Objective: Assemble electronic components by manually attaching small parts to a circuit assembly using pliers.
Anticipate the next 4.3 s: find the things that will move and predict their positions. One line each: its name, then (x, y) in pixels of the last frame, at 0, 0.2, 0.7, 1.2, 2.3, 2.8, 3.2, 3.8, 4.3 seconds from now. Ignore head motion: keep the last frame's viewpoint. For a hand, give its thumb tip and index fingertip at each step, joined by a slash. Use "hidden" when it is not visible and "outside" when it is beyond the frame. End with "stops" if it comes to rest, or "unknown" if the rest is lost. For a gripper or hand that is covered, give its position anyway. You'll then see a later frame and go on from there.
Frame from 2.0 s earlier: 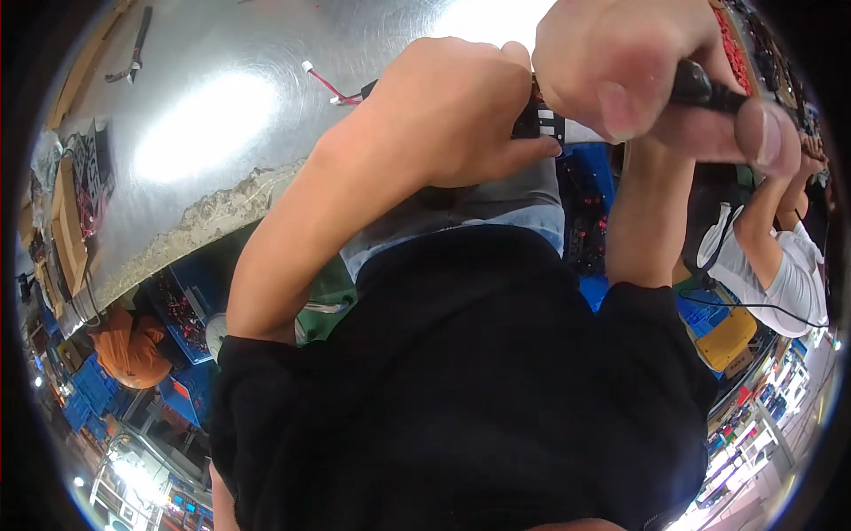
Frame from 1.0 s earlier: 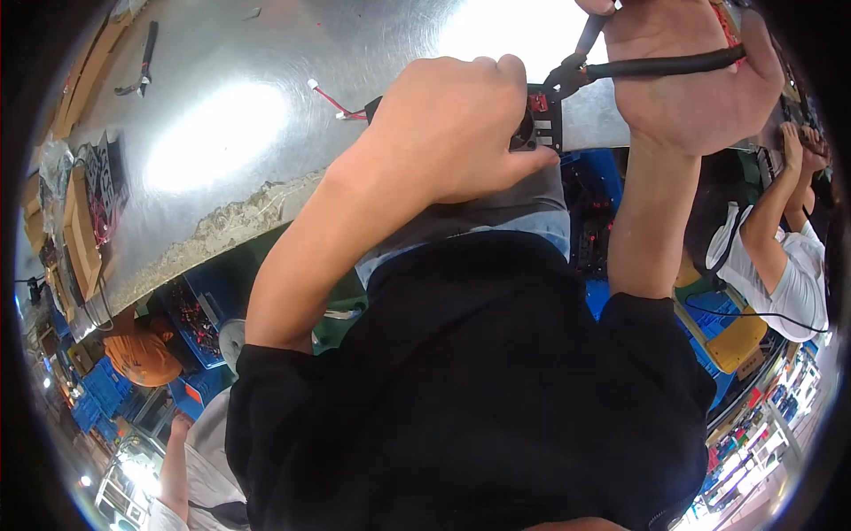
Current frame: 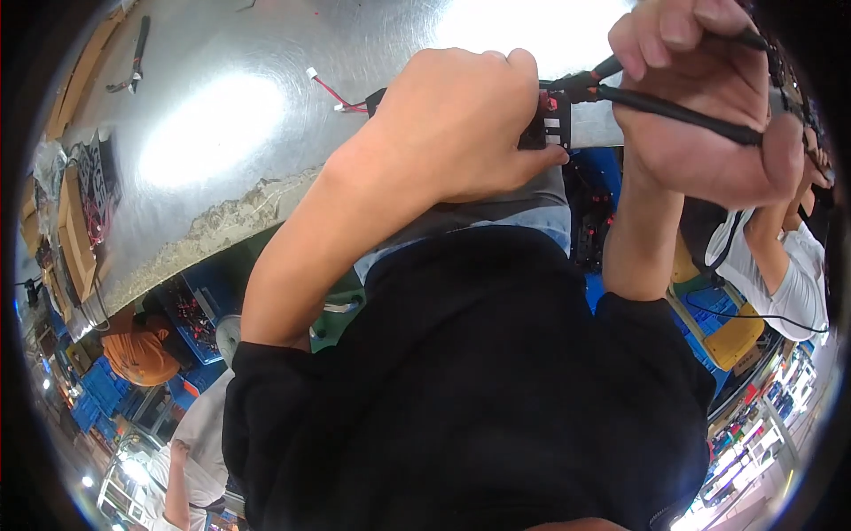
black-handled pliers with orange trim: (632, 90) (648, 133) (653, 125) (642, 115) (573, 52) (634, 49) (578, 19) stops
black fan panel with red wires: (539, 122) (536, 123) (540, 117) (545, 117) (564, 118) (548, 115) (579, 146) hidden hidden
left hand: (551, 147)/(496, 96) (552, 146)/(497, 93) (562, 137)/(496, 89) (565, 136)/(503, 88) (583, 141)/(531, 98) (563, 141)/(521, 101) (591, 174)/(560, 134) (560, 154)/(556, 134) (484, 122)/(472, 107)

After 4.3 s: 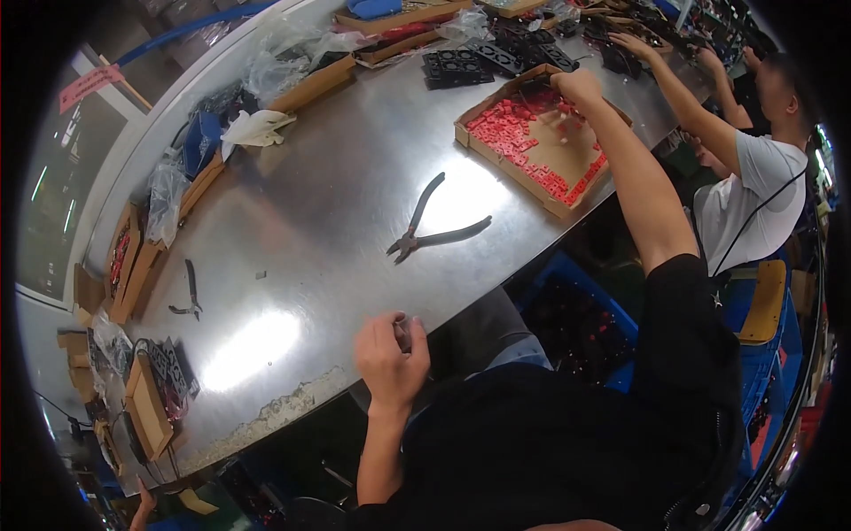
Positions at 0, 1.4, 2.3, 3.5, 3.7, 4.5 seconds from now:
black fan panel with red wires: (545, 84) (464, 244) (448, 250) (392, 316) (387, 325) (417, 315)
small red plastic switch piece: hidden hidden hidden (400, 276) (389, 292) (414, 298)
left hand: (415, 320)/(403, 316) (468, 264)/(435, 221) (470, 267)/(421, 214) (409, 327)/(402, 302) (406, 340)/(400, 312) (427, 337)/(401, 320)
right hand: (541, 75)/(563, 90) (540, 156)/(515, 165) (514, 169)/(492, 190) (400, 284)/(398, 275) (397, 301)/(392, 290) (438, 306)/(437, 301)

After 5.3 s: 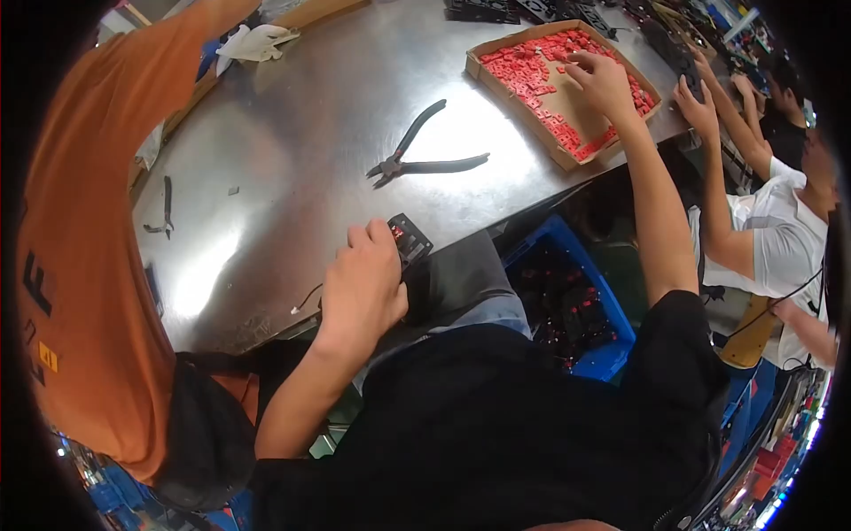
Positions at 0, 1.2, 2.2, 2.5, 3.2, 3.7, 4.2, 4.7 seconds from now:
black-handled pliers with orange trim: (416, 154) (416, 154) (416, 154) (416, 154) (432, 137) (433, 123) (433, 201) (391, 222)
black fan panel with red wires: (396, 255) (413, 247) (402, 246) (405, 240) (387, 247) (387, 246) (405, 240) (404, 250)
small red plastic cap: hidden (408, 222) (404, 224) (408, 223) (391, 228) (389, 230) (407, 222) (406, 230)
left hand: (392, 280)/(376, 245) (396, 268)/(382, 230) (410, 262)/(375, 235) (428, 250)/(381, 237) (412, 255)/(369, 240) (410, 255)/(367, 241) (424, 248)/(378, 232) (424, 260)/(379, 245)
right hand: (571, 63)/(572, 58) (419, 218)/(404, 205) (433, 221)/(414, 217) (440, 128)/(472, 139) (374, 121)/(409, 103) (436, 137)/(414, 112) (600, 136)/(472, 117) (561, 153)/(430, 140)

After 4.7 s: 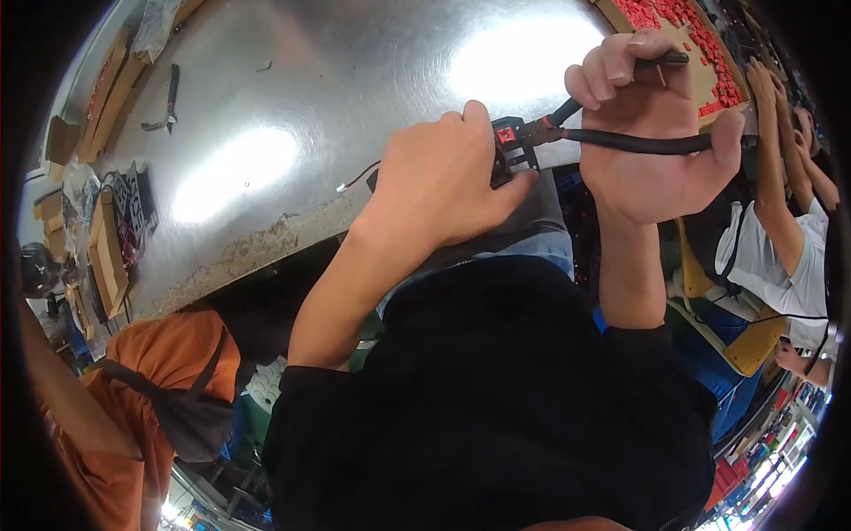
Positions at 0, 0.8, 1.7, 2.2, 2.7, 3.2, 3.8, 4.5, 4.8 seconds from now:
black-handled pliers with orange trim: (592, 125) (556, 104) (524, 117) (440, 79) (543, 84) (542, 87) (559, 89) (512, 116) (544, 90)
black fan panel with red wires: (499, 157) (503, 149) (504, 145) (506, 151) (502, 145) (502, 139) (503, 141) (509, 140) (513, 149)
left hand: (522, 175)/(466, 145) (526, 166)/(464, 141) (522, 162)/(471, 133) (516, 161)/(481, 130) (524, 163)/(469, 131) (524, 158)/(466, 128) (524, 160)/(466, 130) (522, 159)/(475, 128) (524, 160)/(500, 124)
right hand: (755, 139)/(646, 48) (741, 109)/(639, 27) (741, 178)/(570, 67) outside/(491, 86) (735, 42)/outside (726, 58)/(620, 5) (740, 109)/(638, 26) (738, 205)/(570, 58) (613, 58)/(512, 106)

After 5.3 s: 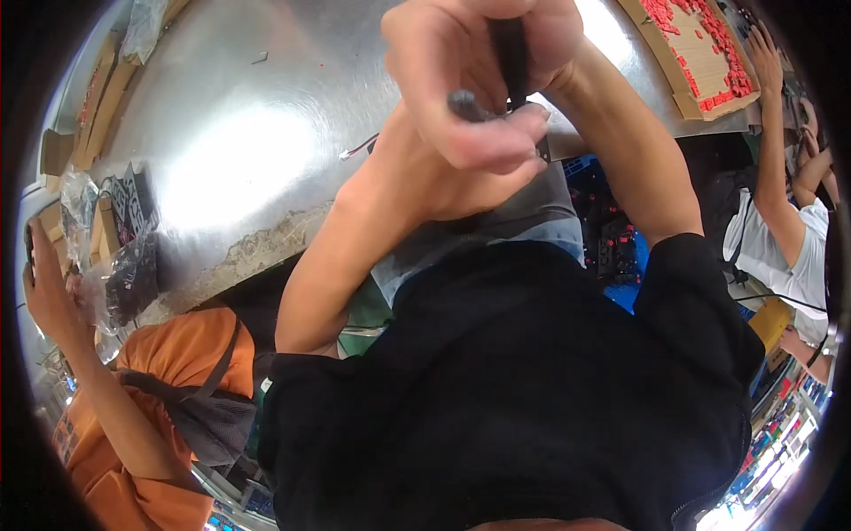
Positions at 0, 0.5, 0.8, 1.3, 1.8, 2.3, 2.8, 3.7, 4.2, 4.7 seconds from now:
black-handled pliers with orange trim: (505, 64) (554, 63) (588, 90) (566, 92) (540, 93) (590, 31) (578, 57) (581, 92) (581, 81) (584, 78)
black fan panel with red wires: (535, 143) (500, 139) (503, 137) (514, 137) (513, 139) (527, 145) (511, 135) (522, 140) (517, 132) (525, 127)
small red plastic cap: (517, 124) (511, 126) (515, 119) (522, 120) (520, 119) (520, 118) (519, 117) (530, 121) (522, 112) (527, 108)
left hand: (540, 168)/(502, 125) (529, 166)/(468, 127) (526, 161)/(469, 122) (531, 157)/(478, 123) (526, 160)/(483, 123) (545, 166)/(500, 136) (532, 156)/(475, 121) (540, 161)/(488, 124) (537, 150)/(479, 120) (538, 144)/(488, 118)

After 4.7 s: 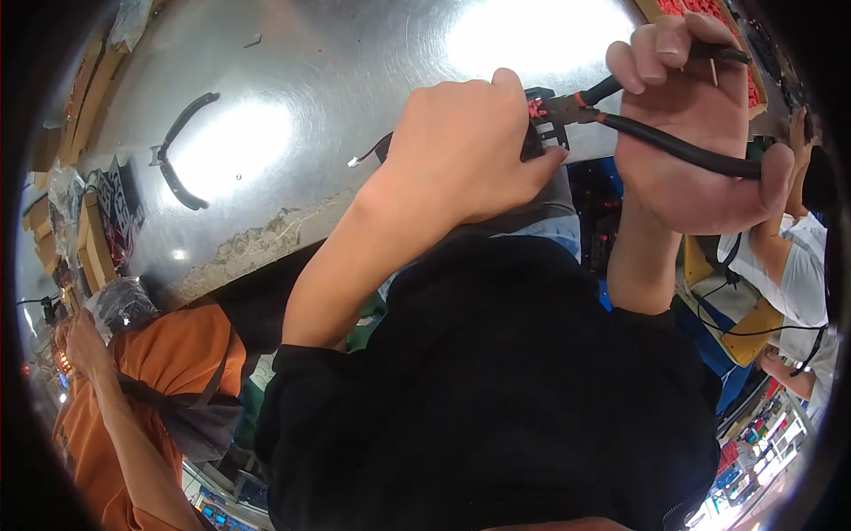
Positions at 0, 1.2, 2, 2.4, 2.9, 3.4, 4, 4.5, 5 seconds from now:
black-handled pliers with orange trim: (622, 109) (624, 86) (602, 91) (593, 125) (705, 78) (568, 27) stops
black fan panel with red wires: (532, 130) (543, 138) (542, 135) (547, 139) (552, 126) (512, 145) (640, 245) (645, 234) (648, 226)
small red plastic cap: (536, 109) (547, 115) (547, 113) (551, 120) (559, 107) (518, 128) (673, 209) (667, 191) (668, 182)
left hand: (545, 148)/(492, 117) (558, 157)/(498, 122) (549, 154)/(503, 124) (559, 156)/(509, 120) (561, 155)/(514, 119) (540, 173)/(489, 118) (621, 298)/(636, 209) (643, 265)/(630, 206) (646, 278)/(636, 213)

